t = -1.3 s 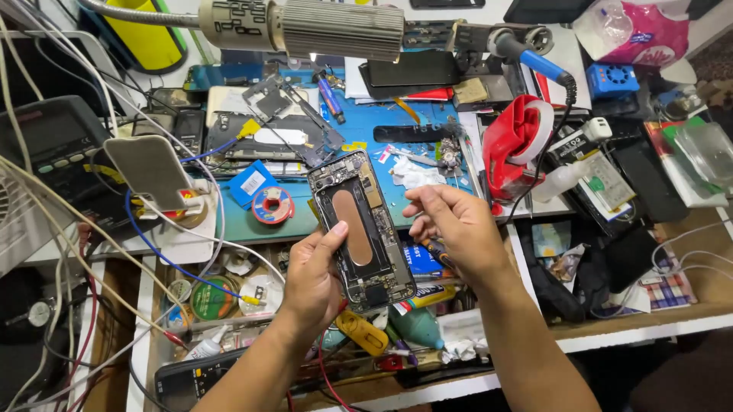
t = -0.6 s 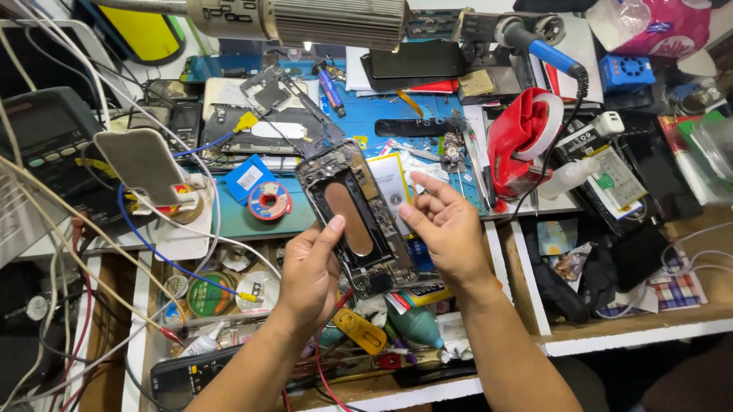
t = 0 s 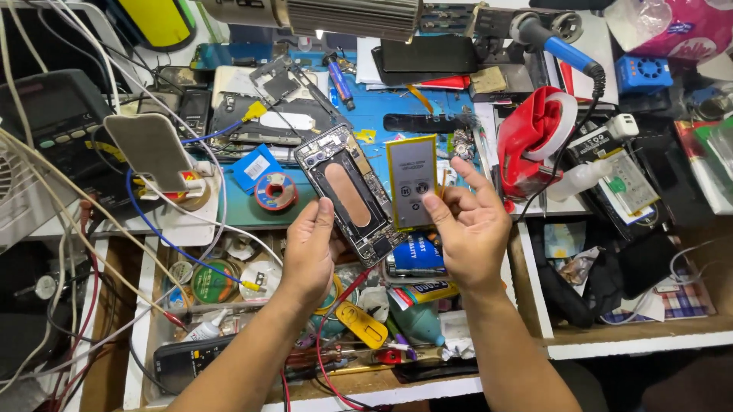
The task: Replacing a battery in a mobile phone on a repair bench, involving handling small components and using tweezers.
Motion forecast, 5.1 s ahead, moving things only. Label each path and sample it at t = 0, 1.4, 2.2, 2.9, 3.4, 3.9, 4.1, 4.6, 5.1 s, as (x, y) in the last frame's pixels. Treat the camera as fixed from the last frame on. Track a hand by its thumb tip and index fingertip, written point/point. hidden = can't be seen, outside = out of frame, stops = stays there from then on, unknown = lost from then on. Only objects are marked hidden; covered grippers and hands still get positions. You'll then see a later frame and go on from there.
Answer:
opened phone chassis with exposed circuitry: (349, 196) (365, 202) (368, 204) (369, 206) (373, 212) (373, 216) (375, 216) (369, 217) (353, 209)
yellow-edged silver phone battery: (413, 182) (367, 208) (367, 208) (367, 211) (372, 216) (372, 218) (372, 218) (366, 218) (351, 210)
left hand: (326, 204)/(348, 200) (368, 214)/(372, 199) (370, 216)/(373, 200) (370, 213)/(373, 200) (374, 221)/(378, 204) (372, 217)/(378, 203) (373, 216)/(379, 204) (361, 221)/(369, 207) (346, 214)/(353, 202)
right hand: (423, 197)/(452, 155) (386, 222)/(404, 192) (395, 214)/(394, 202) (400, 213)/(408, 189) (397, 217)/(410, 190) (393, 222)/(406, 192) (393, 222)/(405, 192) (393, 222)/(398, 196) (376, 235)/(385, 199)

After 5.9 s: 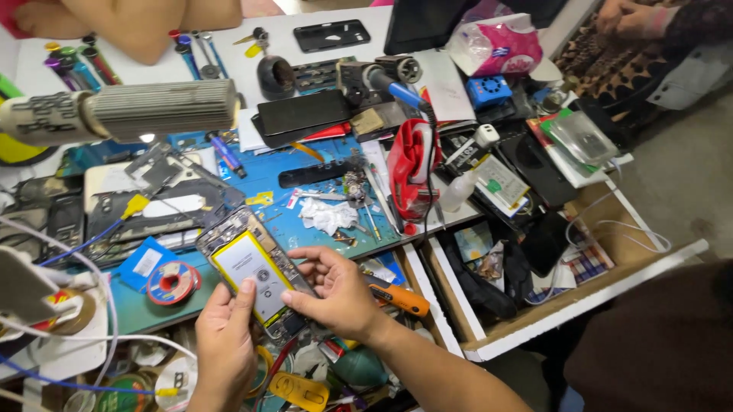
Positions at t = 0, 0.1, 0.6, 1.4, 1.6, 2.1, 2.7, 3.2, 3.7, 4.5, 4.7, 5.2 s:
opened phone chassis with exposed circuitry: (257, 279) (255, 277) (255, 280) (262, 282) (266, 286) (272, 284) (276, 289) (276, 286) (277, 285) stops
yellow-edged silver phone battery: (254, 279) (253, 278) (253, 281) (260, 281) (263, 285) (271, 287) (273, 291) stops
left hand: (249, 283)/(257, 270) (248, 283)/(254, 268) (245, 281)/(250, 267) (259, 276)/(258, 266) (266, 280)/(264, 270) (284, 281)/(280, 274) (280, 298)/(277, 275) (280, 295)/(277, 272) (285, 287)/(280, 272) stops
right hand: (284, 298)/(288, 259) (286, 300)/(289, 259) (282, 304)/(284, 254) (284, 294)/(285, 256) (292, 283)/(289, 257) (289, 272)/(279, 265) (300, 271)/(287, 270) (298, 272)/(290, 272) (293, 270)/(288, 270) (305, 276)/(303, 270) stops

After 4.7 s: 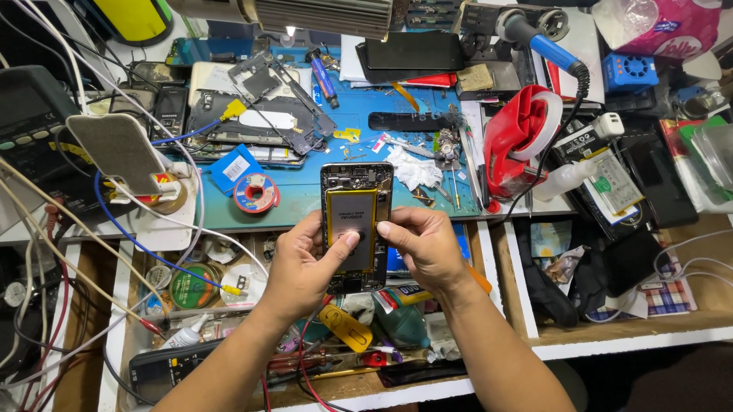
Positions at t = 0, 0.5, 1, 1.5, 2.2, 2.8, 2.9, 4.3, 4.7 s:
opened phone chassis with exposed circuitry: (356, 228) (355, 227) (357, 226) (356, 229) (353, 237) (353, 237) (349, 236) (330, 231) (327, 235)
yellow-edged silver phone battery: (352, 231) (350, 231) (353, 230) (353, 230) (349, 237) (349, 236) (345, 236) (326, 230) (322, 232)
left hand: (360, 229)/(363, 216) (360, 230)/(362, 218) (361, 231)/(362, 220) (364, 228)/(363, 211) (356, 240)/(358, 217) (353, 241)/(356, 215) (349, 240)/(348, 215) (334, 226)/(329, 212) (330, 228)/(323, 211)
right hand: (379, 226)/(379, 220) (380, 225)/(379, 218) (377, 218)/(374, 212) (384, 214)/(373, 213) (377, 221)/(372, 221) (375, 222)/(370, 224) (373, 222)/(369, 222) outside/(654, 355) outside

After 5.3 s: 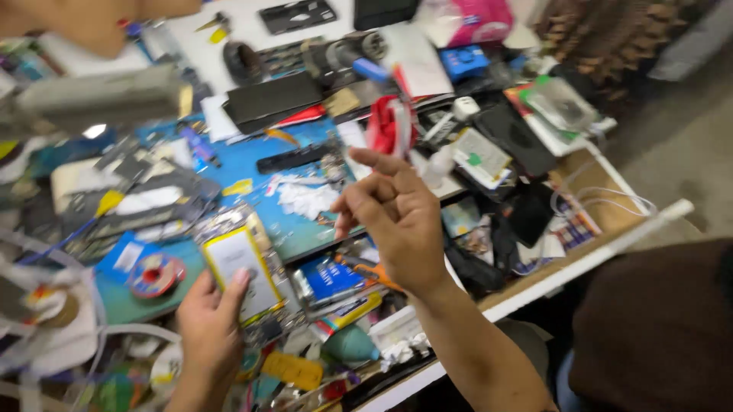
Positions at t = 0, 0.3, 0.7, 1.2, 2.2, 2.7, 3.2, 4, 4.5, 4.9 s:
opened phone chassis with exposed circuitry: (247, 275) (247, 274) (253, 268) (257, 271) (251, 279) (157, 261) (148, 255) (146, 262) stops
yellow-edged silver phone battery: (243, 276) (242, 274) (250, 270) (255, 272) (247, 273) (150, 256) (143, 254) stops
black smartphone with teal edges: hidden hidden hidden (413, 331) (413, 331) (461, 317) (407, 233) (263, 249) (271, 258) (278, 263)
left hand: (246, 274)/(243, 257) (250, 265)/(249, 256) (252, 263)/(252, 253) (261, 263)/(260, 252) (265, 282)/(241, 245) (201, 271)/(113, 230) (185, 261)/(103, 221) (310, 274)/(255, 220) (313, 283)/(264, 218) (314, 286)/(278, 221)
right hand: (354, 190)/(352, 157) (296, 218)/(290, 205) (279, 240)/(274, 223) (270, 246)/(267, 227) (533, 235)/(461, 260) (464, 290)/(445, 269) (489, 307)/(436, 307) (309, 233)/(297, 232) (304, 249)/(302, 250) (305, 248)/(305, 251)

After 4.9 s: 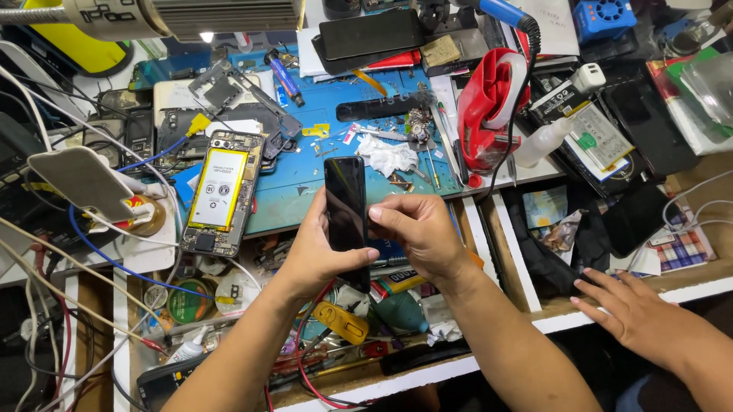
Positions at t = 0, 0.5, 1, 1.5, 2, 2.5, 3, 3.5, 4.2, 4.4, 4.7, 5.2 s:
black smartphone with teal edges: (347, 222) (348, 222) (340, 220) (337, 217) (341, 222) (342, 220) (340, 220) (343, 222) (345, 225) (343, 231) (337, 235) (299, 213)
left hand: (374, 252)/(347, 177) (372, 251)/(349, 181) (374, 252)/(341, 174) (368, 249)/(336, 175) (371, 249)/(338, 172) (370, 249)/(338, 171) (370, 248)/(338, 173) (372, 247)/(343, 179) (371, 249)/(353, 194) (348, 219)/(352, 215) (352, 210)/(353, 210) (310, 193)/(308, 179)
right hand: (372, 211)/(370, 213) (371, 214)/(369, 215) (371, 218)/(371, 220) (371, 213)/(366, 205) (366, 217)/(370, 202) (368, 215)/(369, 193) (369, 212)/(367, 206) (364, 213)/(368, 205) (365, 214)/(364, 214) (359, 219)/(355, 222) (351, 228)/(342, 232) (401, 184)/(394, 187)

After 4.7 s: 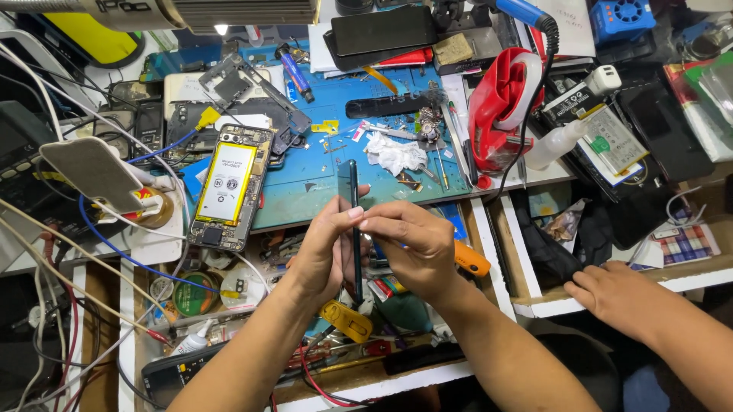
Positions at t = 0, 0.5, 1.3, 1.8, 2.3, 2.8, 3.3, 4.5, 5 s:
black smartphone with teal edges: (352, 229) (313, 206) (329, 205) (346, 213) (345, 213) (341, 199) (339, 197) (338, 200) (343, 208)
left hand: (365, 206)/(364, 206) (322, 188)/(320, 173) (343, 187)/(331, 181) (372, 217)/(345, 174) (375, 216)/(345, 172) (337, 189)/(329, 157) (333, 189)/(322, 155) (325, 188)/(323, 159) (336, 194)/(339, 166)
right hand: (364, 223)/(355, 227) (414, 180)/(406, 183) (401, 176)/(394, 175) (380, 205)/(376, 201) (380, 206)/(377, 202) (382, 194)/(376, 180) (376, 204)/(373, 178) (368, 211)/(368, 180) (377, 201)/(374, 186)

